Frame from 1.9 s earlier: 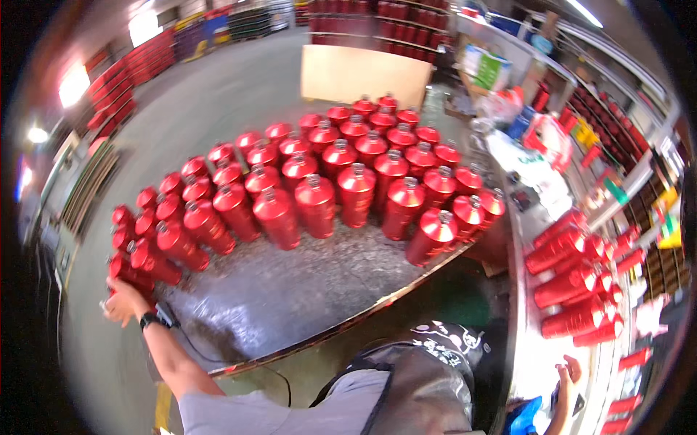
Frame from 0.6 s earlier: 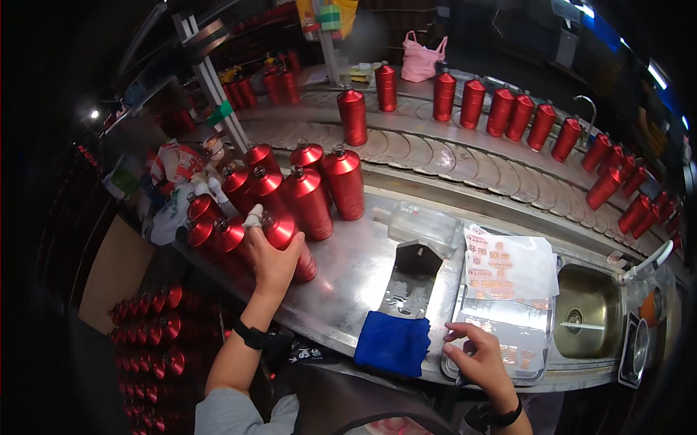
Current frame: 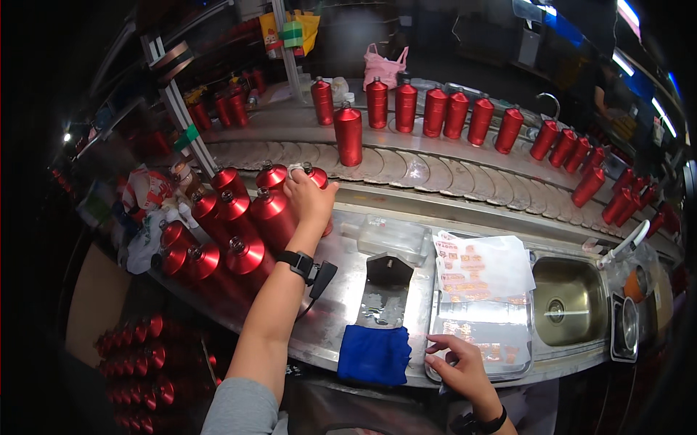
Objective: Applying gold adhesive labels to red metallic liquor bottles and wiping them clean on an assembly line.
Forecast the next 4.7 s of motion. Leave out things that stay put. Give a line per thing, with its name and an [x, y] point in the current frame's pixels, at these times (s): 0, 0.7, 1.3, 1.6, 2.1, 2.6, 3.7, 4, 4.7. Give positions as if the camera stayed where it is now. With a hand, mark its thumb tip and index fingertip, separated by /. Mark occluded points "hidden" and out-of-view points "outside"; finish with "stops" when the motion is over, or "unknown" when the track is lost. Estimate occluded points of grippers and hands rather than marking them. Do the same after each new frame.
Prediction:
red metallic bottle: [319, 194] [349, 283] [376, 330] [376, 325] [371, 315] stops
small blue squeegee: [448, 368] hidden hidden hidden hidden [491, 349] [508, 310] [494, 307] [494, 304]
left hand: [332, 185]/[300, 169] [347, 258]/[328, 218] [379, 304]/[376, 280] [389, 303]/[379, 276] [370, 313]/[359, 275] [368, 318]/[362, 285] [367, 320]/[364, 290] stops
right hand: [429, 358]/[431, 339] [385, 342]/[403, 291] [375, 388]/[404, 334] [378, 378]/[405, 325] [444, 340]/[450, 327] [482, 325]/[491, 313] [494, 291]/[508, 281] [476, 291]/[482, 272] [483, 283]/[486, 269]

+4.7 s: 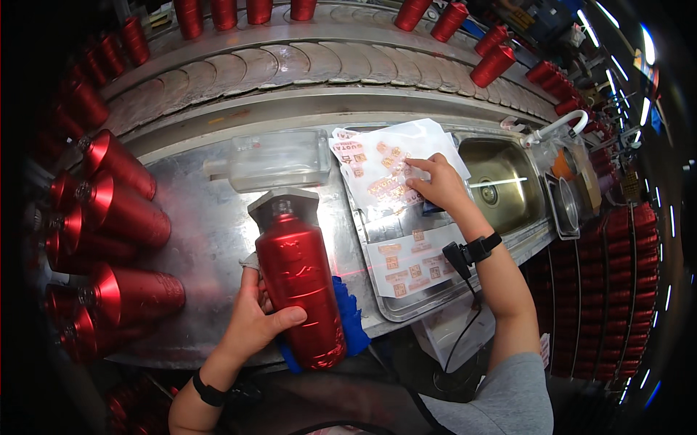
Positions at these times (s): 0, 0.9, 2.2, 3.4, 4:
red metallic bottle: [301, 289] [302, 288] [440, 296] stops
gold label decal: hidden hidden hidden [411, 146] [425, 152]
small blue squeegee: [431, 206] [429, 199] [435, 212] [428, 171] [444, 172]
left hand: [303, 313]/[276, 253] [304, 311]/[277, 256] [375, 296]/[361, 207] [413, 201]/[407, 184] [428, 202]/[424, 184]
right hand: [412, 182]/[411, 163] [406, 174]/[403, 158] [416, 187]/[413, 170] [411, 151]/[423, 129] [427, 158]/[445, 140]

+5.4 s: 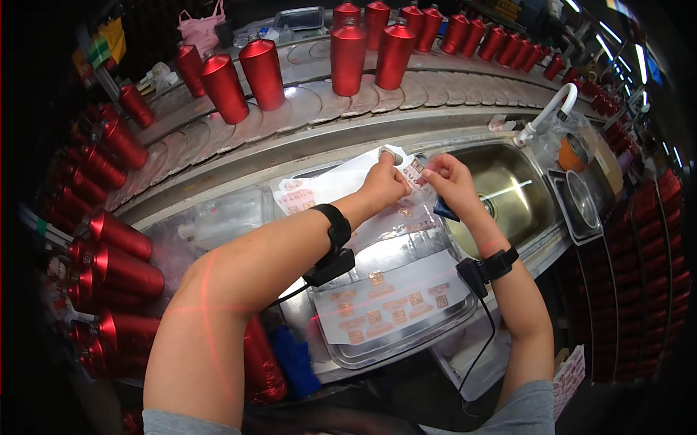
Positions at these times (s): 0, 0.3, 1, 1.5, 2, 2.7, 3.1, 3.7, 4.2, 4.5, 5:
red metallic bottle: [261, 364] [261, 364] [261, 364] [261, 364] [261, 364] [261, 364] [223, 350] [225, 348] stops
gold label decal: [413, 172] [416, 171] [418, 175] [447, 176] [446, 208] [424, 236] [256, 365] [213, 337] [214, 333] stops
small blue squeegee: [445, 209] [444, 208] [439, 211] [470, 208] [469, 228] [449, 278] [312, 399] [240, 357] hidden hidden hidden
left hand: [409, 191]/[398, 164] [411, 190]/[400, 162] [409, 195]/[402, 167] [407, 186]/[392, 165] [365, 182]/[366, 153] [202, 312]/[174, 225] [217, 369]/[190, 308] [211, 347]/[194, 292] [206, 338]/[193, 292] [205, 339]/[191, 293] [212, 348]/[195, 292]
right hand: [425, 173]/[426, 170] [426, 171]/[426, 168] [425, 173]/[427, 169] [454, 173]/[455, 170] [457, 212]/[463, 210] [439, 233]/[441, 228] [281, 366]/[277, 362] [208, 329]/[214, 319] [203, 313]/[218, 310] [212, 315]/[233, 304] [203, 312]/[235, 285]

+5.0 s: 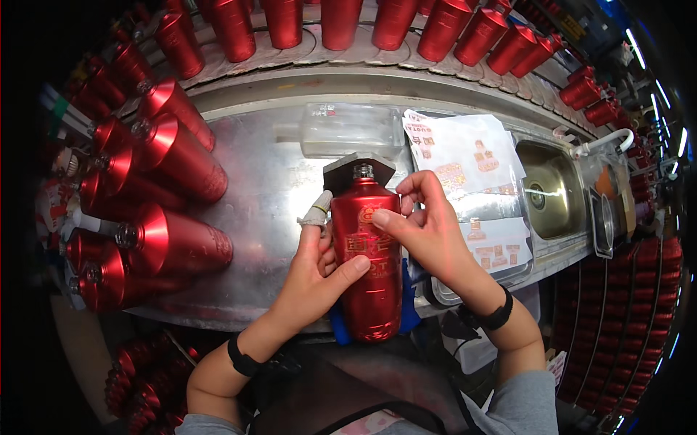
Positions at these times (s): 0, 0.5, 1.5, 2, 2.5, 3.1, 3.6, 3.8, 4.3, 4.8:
left hand: [368, 264]/[328, 197] [366, 253]/[329, 196] [368, 258]/[329, 199] [370, 267]/[329, 199] [350, 235]/[331, 193] [347, 231]/[332, 194] [357, 232]/[334, 189] [360, 230]/[334, 186] [356, 215]/[338, 181] [358, 205]/[349, 180]
right hand: [372, 218]/[402, 195] [369, 208]/[395, 190] [366, 208]/[390, 193] [366, 210]/[388, 192] [365, 214]/[386, 192] [376, 218]/[388, 193] [380, 238]/[389, 192] [382, 235]/[389, 193] [363, 211]/[382, 191] [370, 204]/[382, 193]

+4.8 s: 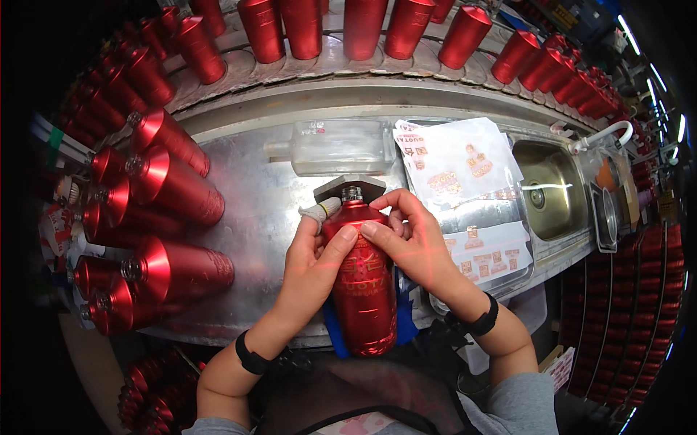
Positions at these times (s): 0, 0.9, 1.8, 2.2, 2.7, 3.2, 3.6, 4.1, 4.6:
left hand: [351, 229]/[341, 201] [351, 223]/[348, 201] [356, 279]/[333, 222] [353, 259]/[329, 212] [357, 269]/[330, 219] [368, 281]/[335, 225] [366, 289]/[335, 227] [345, 282]/[330, 226] [348, 277]/[337, 228]
right hand: [363, 227]/[376, 212] [367, 220]/[377, 209] [383, 270]/[388, 220] [379, 252]/[388, 221] [378, 266]/[389, 227] [372, 276]/[385, 234] [383, 280]/[386, 236] [393, 269]/[387, 234] [386, 282]/[389, 237]

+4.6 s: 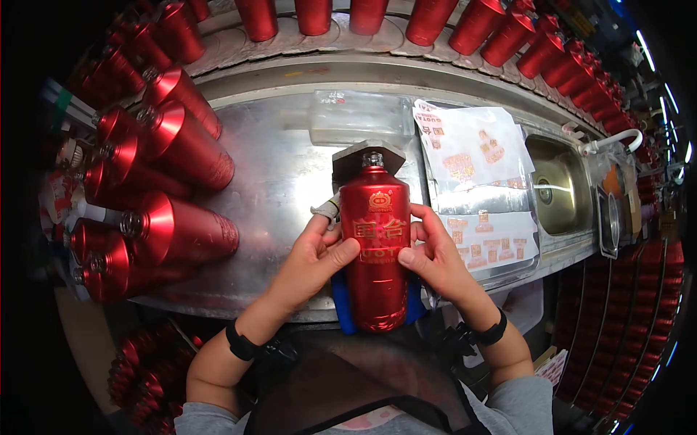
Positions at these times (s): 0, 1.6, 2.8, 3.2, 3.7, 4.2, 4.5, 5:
red metallic bottle: [377, 250] [368, 249] [375, 247] [377, 228] [373, 235] [364, 246] [366, 245] [378, 249]
gold label decal: [379, 228] [370, 232] [379, 231] [381, 229] [377, 227] [365, 230] [364, 229] [376, 222]
small blue squeegee: hidden hidden [396, 291] [388, 277] [377, 261] [417, 257] [416, 256] [436, 253]
left hand: [359, 243]/[348, 196] [351, 222]/[334, 180] [360, 232]/[339, 180] [324, 222]/[332, 192] [339, 232]/[341, 197] [363, 253]/[342, 196] [362, 252]/[335, 193] [390, 265]/[395, 232]
right hand: [396, 251]/[400, 208] [399, 207]/[400, 207] [407, 308]/[406, 300] [354, 320]/[336, 306] [373, 301]/[366, 283] [419, 245]/[435, 237] [424, 238]/[439, 230] [432, 240]/[446, 234]

